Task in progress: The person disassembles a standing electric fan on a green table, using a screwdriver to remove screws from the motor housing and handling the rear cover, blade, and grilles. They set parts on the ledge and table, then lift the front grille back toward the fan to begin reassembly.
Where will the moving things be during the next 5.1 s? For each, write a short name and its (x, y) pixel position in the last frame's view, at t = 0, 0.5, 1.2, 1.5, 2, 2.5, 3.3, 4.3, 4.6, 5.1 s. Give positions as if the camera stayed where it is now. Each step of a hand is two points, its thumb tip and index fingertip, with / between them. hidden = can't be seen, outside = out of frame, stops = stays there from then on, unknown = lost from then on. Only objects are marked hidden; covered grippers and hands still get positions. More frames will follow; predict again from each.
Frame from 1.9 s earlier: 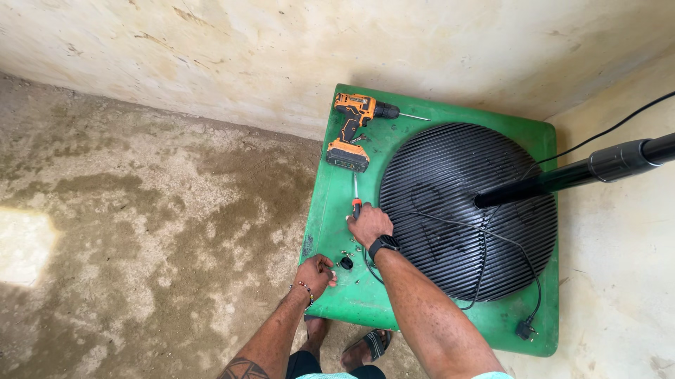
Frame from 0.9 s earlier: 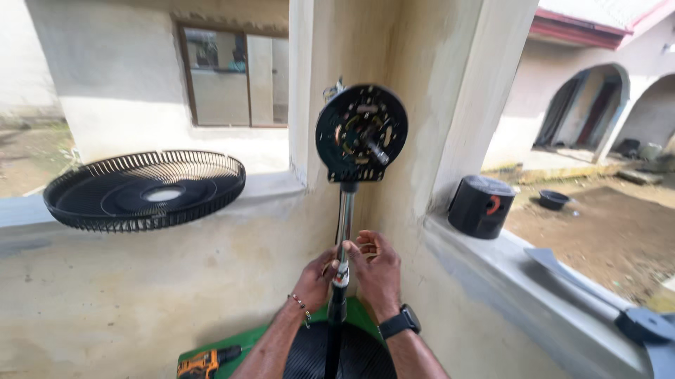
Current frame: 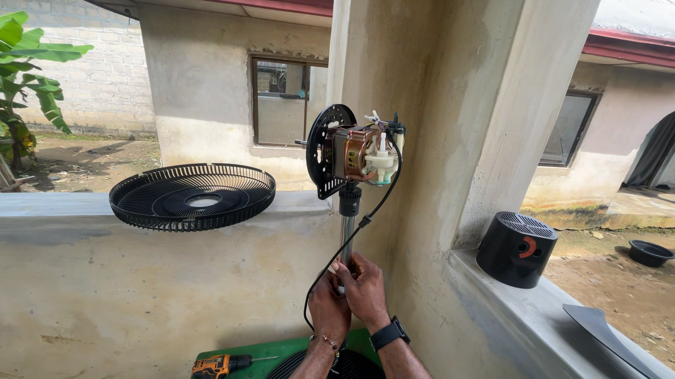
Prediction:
black cylindrical motor cover: (516, 249) (516, 249) (549, 273) (542, 267) (521, 258) outside outside (251, 339) (254, 273) (295, 260)
fan motor head on pole: (351, 153) (369, 158) (363, 152) stops
black power cord: (364, 222) (377, 227) (376, 248) (376, 248) (376, 248) (376, 248) (376, 248) (376, 240) (390, 256) (374, 248)
left hand: (345, 282)/(336, 287) (357, 323)/(350, 311) outside/(321, 352) outside/(309, 368) outside outside outside (208, 377)/(217, 334) (228, 336)/(185, 293) (211, 357)/(225, 274)
right hand: (334, 264)/(340, 270) (351, 262)/(357, 265) (517, 254)/(580, 232) (510, 255)/(557, 233) (540, 267)/(574, 257) outside/(404, 378) outside (359, 277)/(369, 247) (384, 291)/(370, 267) (360, 285)/(355, 262)

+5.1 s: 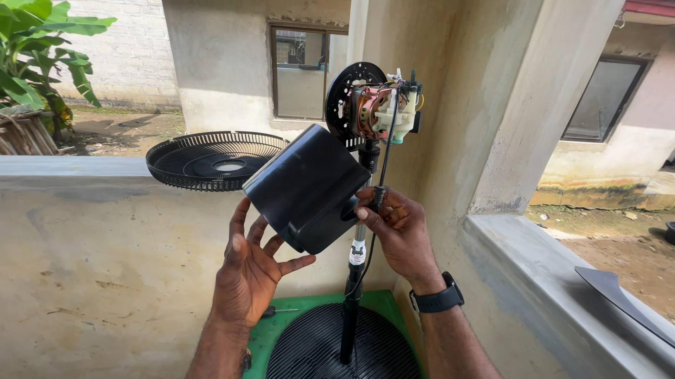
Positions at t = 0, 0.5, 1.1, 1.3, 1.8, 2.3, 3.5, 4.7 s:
black cylindrical motor cover: (307, 189) (291, 189) (323, 178) (319, 177) (322, 179) (320, 178) (320, 170) (319, 168)
black power cord: (379, 195) (409, 190) (396, 189) (392, 192) (399, 191) (395, 190) stops
left hand: (240, 238)/(249, 195) (268, 234)/(237, 173) (291, 217)/(276, 153) (289, 221)/(268, 151) (299, 231)/(266, 142) (298, 228)/(264, 142) (291, 221)/(267, 135) (293, 218)/(269, 137)
right hand: (361, 212)/(359, 196) (401, 193)/(403, 169) (401, 196)/(391, 169) (398, 199)/(390, 172) (398, 199)/(393, 177) (400, 199)/(399, 178) (403, 198)/(402, 176) (398, 193)/(398, 170)

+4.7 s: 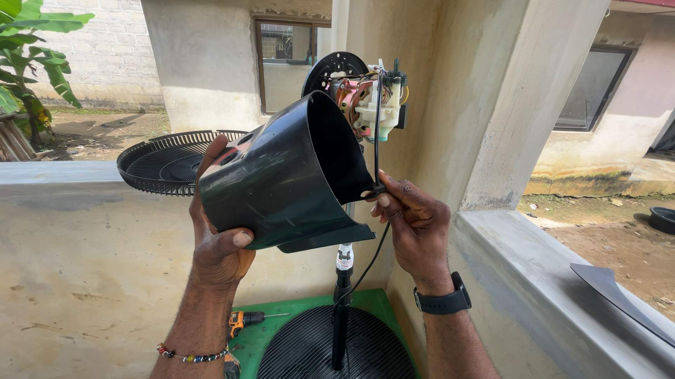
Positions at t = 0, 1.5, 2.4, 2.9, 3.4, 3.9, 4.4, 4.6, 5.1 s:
black cylindrical motor cover: (286, 175) (292, 176) (296, 190) (369, 190) (442, 157) (449, 133) (422, 93) (395, 103) (381, 100)
fan motor head on pole: (356, 96) (356, 96) (356, 96) (356, 96) (356, 96) (356, 96) (346, 104) (344, 107) (341, 109)
black power cord: (379, 189) (371, 192) (363, 191) (370, 185) (376, 179) stops
left hand: (252, 238)/(227, 139) (260, 237)/(227, 148) (264, 251)/(217, 181) (331, 299)/(303, 225) (426, 270)/(425, 224) (329, 190)/(330, 175) (350, 174)/(359, 159) (354, 176)/(355, 159) (354, 180)/(357, 162)
right hand: (381, 199)/(380, 173) (380, 203)/(379, 184) (373, 208)/(377, 186) (374, 283)/(442, 207) (423, 230)/(542, 167) (457, 166)/(530, 117) (443, 105)/(491, 51) (410, 127)/(468, 68) (397, 124)/(435, 68)

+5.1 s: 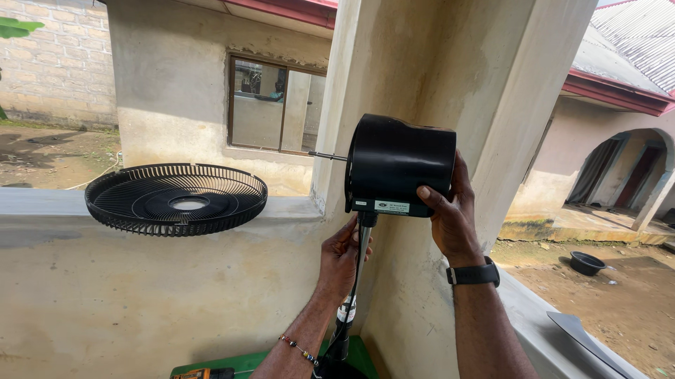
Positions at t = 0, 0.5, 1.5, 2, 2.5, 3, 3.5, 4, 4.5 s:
black cylindrical motor cover: (402, 166) (399, 171) (398, 171) (379, 171) (392, 170) (412, 164) (405, 164) hidden hidden
fan motor head on pole: (351, 165) (353, 164) (351, 167) (345, 160) (338, 154) (373, 167) (367, 167) hidden hidden
left hand: (361, 232)/(362, 214) (332, 202)/(326, 180) (404, 216)/(351, 170) (332, 139)/(360, 146) (367, 182)/(337, 151) (370, 223)/(379, 196) (348, 236)/(354, 210) outside outside
right hand: (421, 192)/(445, 144) (412, 201)/(452, 149) (406, 200)/(426, 174) (362, 245)/(390, 204) (405, 229)/(422, 199) (419, 195)/(403, 183) (410, 212)/(407, 191) outside outside

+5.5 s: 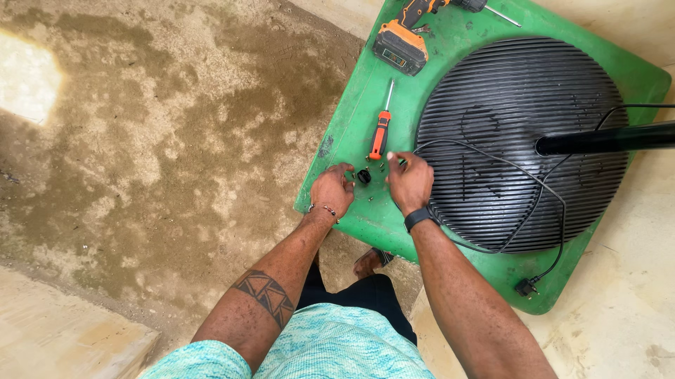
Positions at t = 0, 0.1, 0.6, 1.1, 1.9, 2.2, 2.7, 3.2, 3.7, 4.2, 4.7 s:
orange and black screwdriver: (383, 123) (383, 123) (430, 136) (428, 227) (458, 201) (538, 209) (600, 244) outside outside outside outside
small metal screw: hidden hidden hidden hidden hidden (671, 172) outside hidden hidden hidden hidden
left hand: (352, 185)/(353, 167) (351, 186)/(353, 167) (346, 165)/(346, 156) (373, 158)/(378, 152) (475, 120)/(484, 109) (670, 156)/outside outside unknown
right hand: (385, 151)/(390, 151) (375, 140)/(391, 142) (429, 152)/(424, 154) (428, 247)/(424, 242) (466, 245)/(467, 230) (570, 293)/(574, 258) (636, 374)/outside outside outside unknown

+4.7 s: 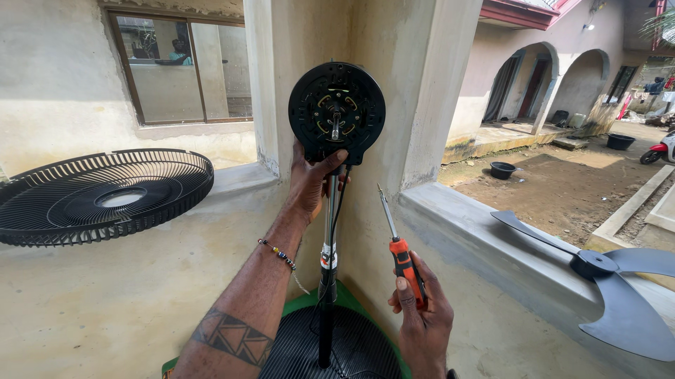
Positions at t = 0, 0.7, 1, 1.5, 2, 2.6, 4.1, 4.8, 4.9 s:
orange and black screwdriver: (401, 252) (402, 223) (404, 211) (404, 201) (407, 190) (411, 185) stops
black cylindrical motor cover: (344, 90) (309, 78) (303, 96) (299, 98) stops
small metal screw: (379, 187) (368, 169) (368, 159) stops
left hand: (346, 154)/(325, 132) (355, 151)/(308, 135) (359, 149)/(308, 139) (359, 150)/(295, 131) stops
right hand: (402, 281)/(413, 255) (405, 247)/(416, 222) (407, 234)/(419, 209) (410, 224)/(419, 198) (413, 211)/(428, 190) (417, 193)/(440, 180) (423, 185)/(439, 171) (418, 206)/(444, 184) (421, 191)/(438, 183)

